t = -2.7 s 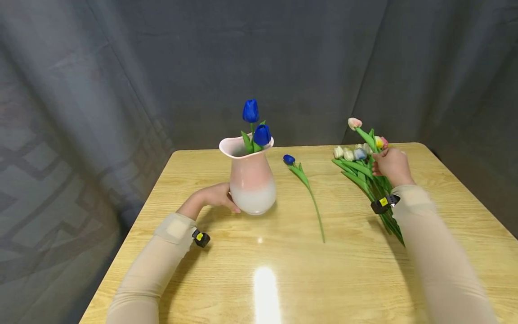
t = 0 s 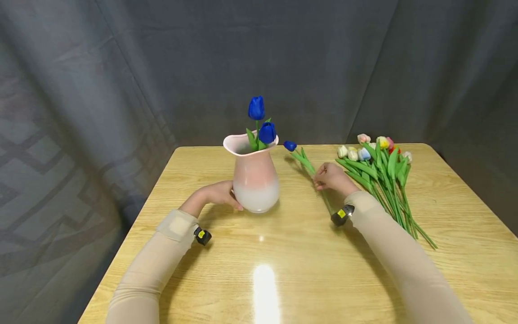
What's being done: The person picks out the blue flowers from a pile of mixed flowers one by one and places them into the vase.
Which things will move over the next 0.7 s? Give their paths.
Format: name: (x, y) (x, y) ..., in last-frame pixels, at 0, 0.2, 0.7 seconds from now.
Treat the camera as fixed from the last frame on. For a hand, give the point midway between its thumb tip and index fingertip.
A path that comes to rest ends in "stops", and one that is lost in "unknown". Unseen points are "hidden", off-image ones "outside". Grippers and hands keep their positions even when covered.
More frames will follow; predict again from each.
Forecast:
blue tulip: (315, 176) (320, 160) (325, 146)
right hand: (319, 177) (323, 159) (328, 147)

